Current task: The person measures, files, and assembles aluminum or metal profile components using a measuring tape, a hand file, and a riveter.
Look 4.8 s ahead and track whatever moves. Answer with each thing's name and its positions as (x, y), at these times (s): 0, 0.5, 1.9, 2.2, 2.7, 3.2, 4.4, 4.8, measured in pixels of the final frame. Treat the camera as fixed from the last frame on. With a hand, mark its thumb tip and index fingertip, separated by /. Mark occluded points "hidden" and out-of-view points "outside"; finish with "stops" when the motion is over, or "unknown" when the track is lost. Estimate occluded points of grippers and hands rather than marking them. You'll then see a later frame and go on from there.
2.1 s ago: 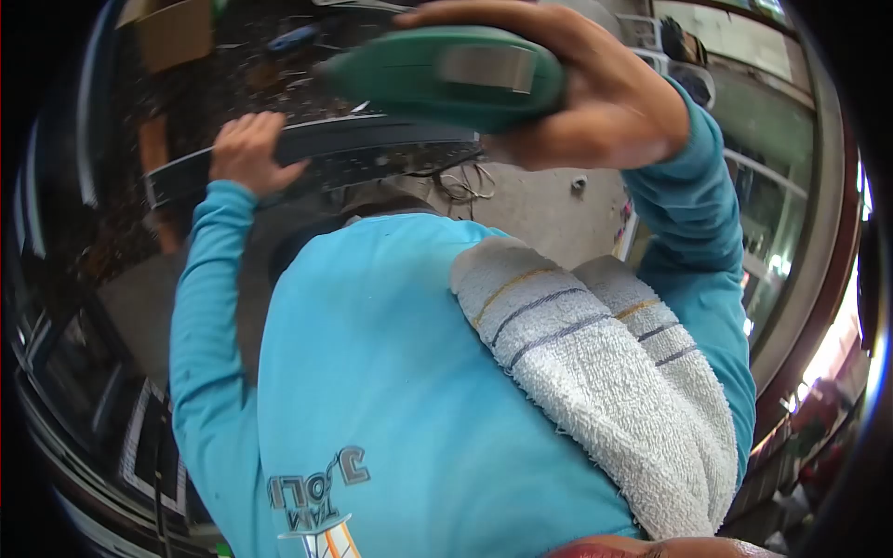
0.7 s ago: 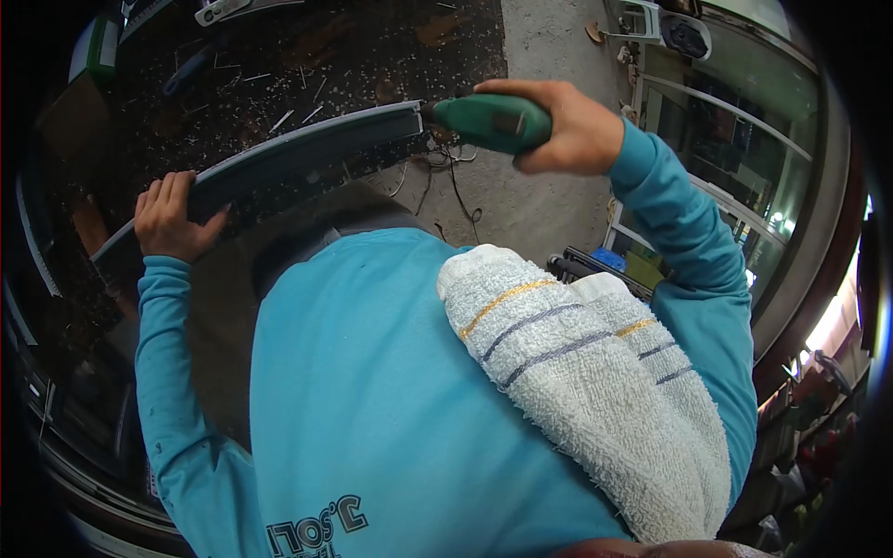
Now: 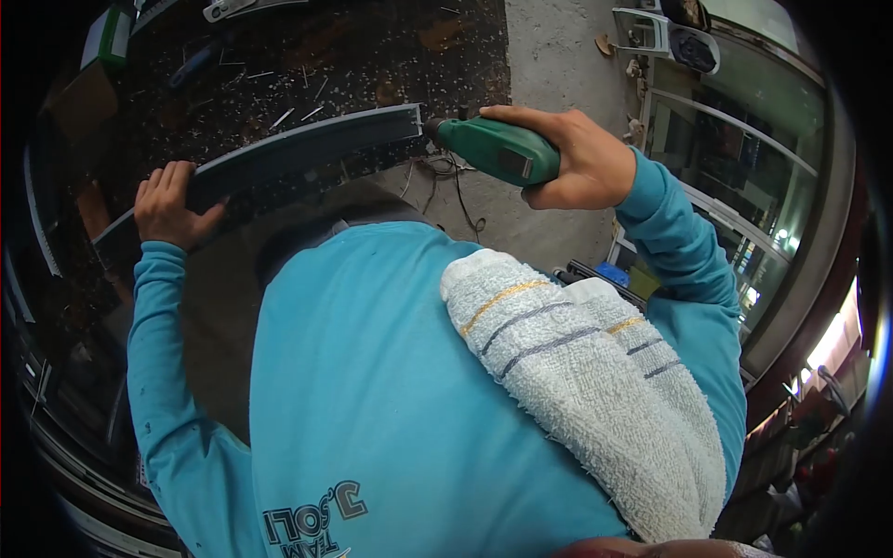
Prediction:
green electric drill: (495, 149) (493, 155) (442, 29) (442, 40) stops
dark gray aluminum profile: (272, 156) (273, 158) (235, 147) (235, 147) (233, 149) (206, 164) hidden hidden
notched wooden block: (95, 216) (95, 216) (95, 216) (95, 216) (95, 216) (76, 212) (123, 228) (119, 229)
right hand: (538, 194)/(492, 118) (527, 198)/(487, 125) (431, 64)/outside (248, 173)/(225, 126) (206, 224)/(174, 182) (180, 261)/(150, 215) unknown

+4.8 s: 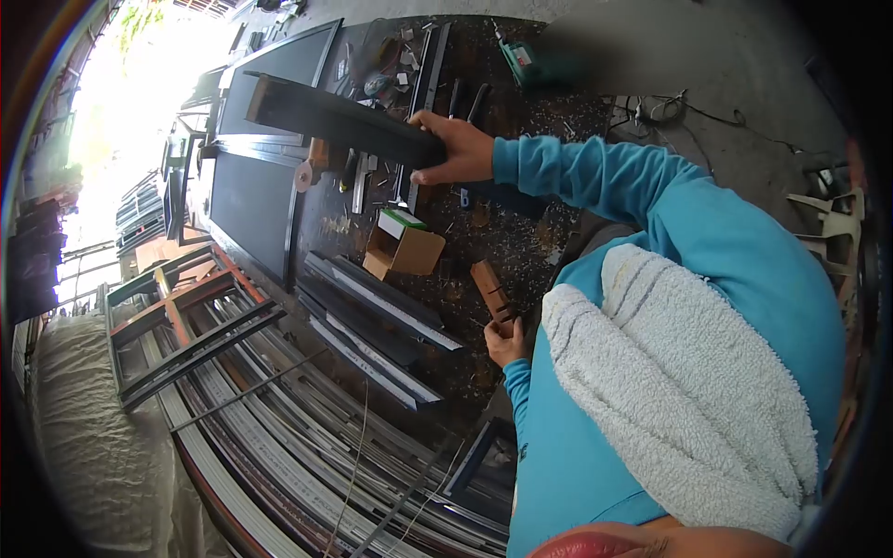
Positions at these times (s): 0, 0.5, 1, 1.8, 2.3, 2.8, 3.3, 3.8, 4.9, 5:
dark gray aluminum profile: (384, 135) (407, 252) (451, 360) (497, 285) (477, 254) (483, 245) (478, 249) (475, 228) (531, 328) (528, 333)
flat hand file with blue-black handle: (463, 194) (463, 190) (463, 186) (478, 122) (407, 103) (350, 145) (391, 174) (418, 103) (560, 154) (560, 164)
left hand: (516, 318)/(493, 321) (397, 239)/(396, 222) (355, 531)/(325, 487) (402, 261)/(419, 249) (387, 217)/(397, 208) (401, 191)/(404, 186) (373, 227)/(394, 209) (427, 159)/(426, 177) (583, 221)/(552, 227) (580, 223)/(551, 229)
right hand: (418, 180)/(409, 133) (478, 215)/(439, 188) (481, 178)/(468, 177) (540, 91)/(500, 107) (453, 117)/(436, 115) (392, 159)/(383, 157) (446, 167)/(405, 158) (429, 107)/(424, 115) (559, 113)/(553, 120) (568, 133)/(564, 138)

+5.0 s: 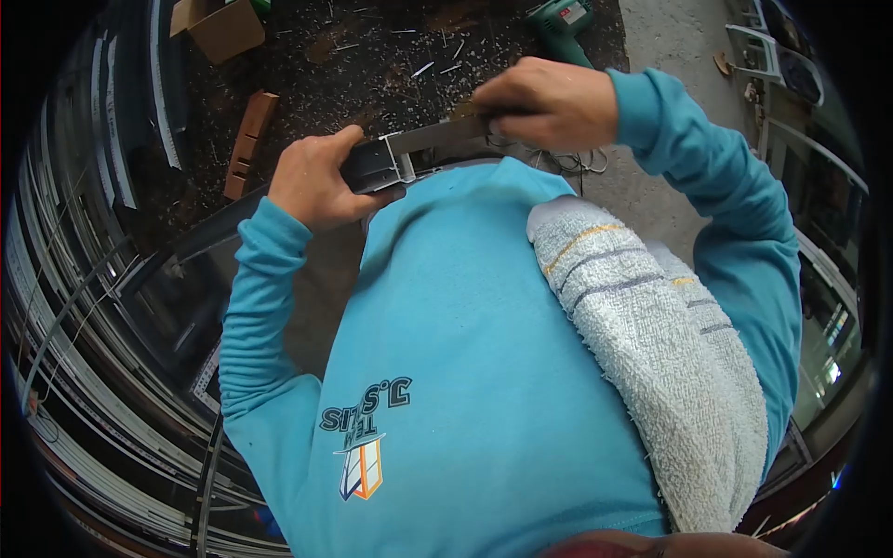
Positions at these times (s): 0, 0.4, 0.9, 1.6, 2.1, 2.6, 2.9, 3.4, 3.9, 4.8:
dark gray aluminum profile: (248, 212) (225, 249) (254, 268) (336, 195) (344, 181) (322, 167) (365, 150) (290, 124) (143, 291) (235, 176)
flat hand file with blue-black handle: (453, 131) (448, 146) (438, 152) (473, 128) (444, 140) (458, 96) (388, 100) (493, 45) (416, 52) (390, 63)
left hand: (391, 193)/(357, 161) (394, 187)/(355, 154) (405, 220)/(362, 193) (369, 213)/(332, 197) (374, 197)/(330, 177) (359, 182)/(320, 166) (407, 168)/(367, 143) (327, 134)/(289, 106) unknown
right hand: (508, 124)/(496, 116) (504, 149)/(490, 140) (485, 135)/(474, 122) (541, 108)/(523, 95) (506, 123)/(488, 118) (518, 131)/(526, 126) (430, 150)/(410, 132) (443, 57)/(438, 57) (399, 90)/(385, 87) (366, 96)/(362, 87)

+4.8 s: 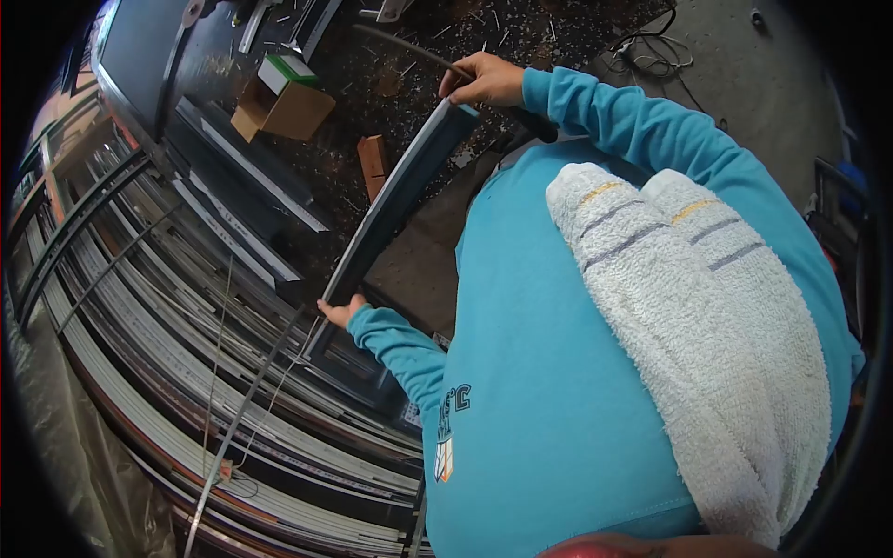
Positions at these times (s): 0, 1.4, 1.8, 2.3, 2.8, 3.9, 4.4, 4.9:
dark gray aluminum profile: (380, 216) (371, 211) (336, 199) (329, 210) (320, 263) (301, 286) (317, 260) (314, 294)
flat hand file with blue-black handle: (449, 67) (498, 106) (501, 93) (486, 78) (488, 72) (447, 96) (428, 97) (441, 77)
left hand: (315, 300)/(322, 288) (375, 226)/(395, 153) (343, 226)/(365, 135) (341, 236)/(354, 139) (329, 300)/(324, 201) (304, 311)/(302, 223) (321, 264)/(328, 190) (311, 298)/(312, 227)
right hand: (451, 102)/(442, 97) (539, 96)/(506, 88) (537, 84)/(501, 63) (518, 66)/(484, 50) (560, 46)/(498, 38) (528, 49)/(451, 75) (498, 55)/(424, 83) (522, 38)/(444, 56)

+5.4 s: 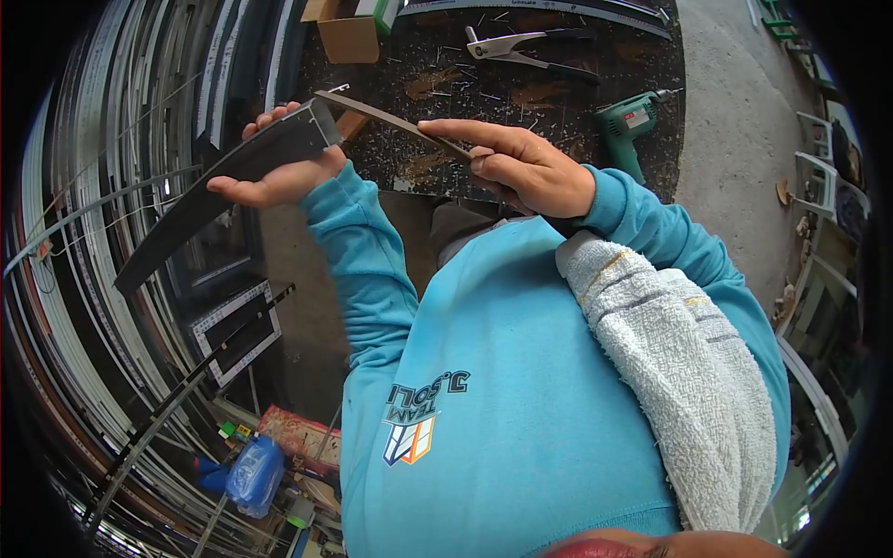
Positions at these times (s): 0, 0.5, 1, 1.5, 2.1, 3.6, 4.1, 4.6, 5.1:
dark gray aluminum profile: (220, 181) (213, 180) (210, 159) (174, 135) (173, 63) (155, 64) (129, 150) (339, 172) (357, 144)
flat hand file with blue-black handle: (423, 135) (422, 147) (463, 104) (344, 83) (239, 115) (340, 93) (396, 44) (505, 36) (489, 7)
left hand: (209, 194)/(250, 131) (207, 188)/(250, 131) (208, 154)/(257, 111) (206, 104)/(239, 83) (184, 81)/(231, 48) (178, 106)/(240, 44) (210, 144)/(198, 57) (412, 141)/(326, 78) (382, 113)/(379, 68)
right hand: (484, 167)/(429, 122) (489, 188)/(431, 144) (466, 164)/(451, 138) (317, 140)/(315, 97) (272, 134)/(256, 96) (294, 143)/(308, 118) (337, 102)/(340, 36) (456, 55)/outside (424, 24)/(438, 13)

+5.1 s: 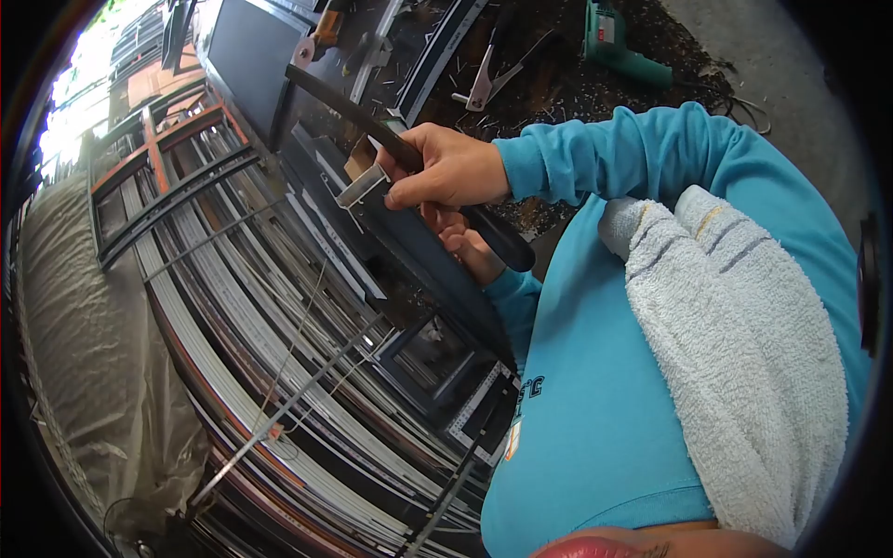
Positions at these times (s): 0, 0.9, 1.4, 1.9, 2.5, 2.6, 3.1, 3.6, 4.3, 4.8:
dark gray aluminum profile: (435, 272) (406, 166) (382, 167) (369, 167) (296, 160) (300, 155) (303, 171) (352, 251) (359, 269) (438, 250)
flat hand file with blue-black handle: (402, 151) (365, 77) (410, 97) (413, 105) (410, 116) (412, 111) (428, 122) (459, 141) (441, 140) (479, 48)
left hand: (441, 235)/(416, 207) (414, 168)/(414, 159) (392, 165)/(391, 157) (377, 167)/(376, 160) (286, 170)/(293, 164) (290, 167)/(297, 162) (282, 191)/(291, 176) (273, 299)/(282, 280) (288, 336)/(287, 299) (369, 299)/(380, 279)
right hand: (387, 205)/(389, 182) (333, 114)/(328, 101) (405, 129)/(397, 122) (420, 139)/(410, 132) (427, 133)/(407, 127) (431, 131)/(412, 125) (445, 147)/(425, 136) (481, 170)/(462, 165) (458, 168)/(455, 171) (461, 115)/(432, 95)

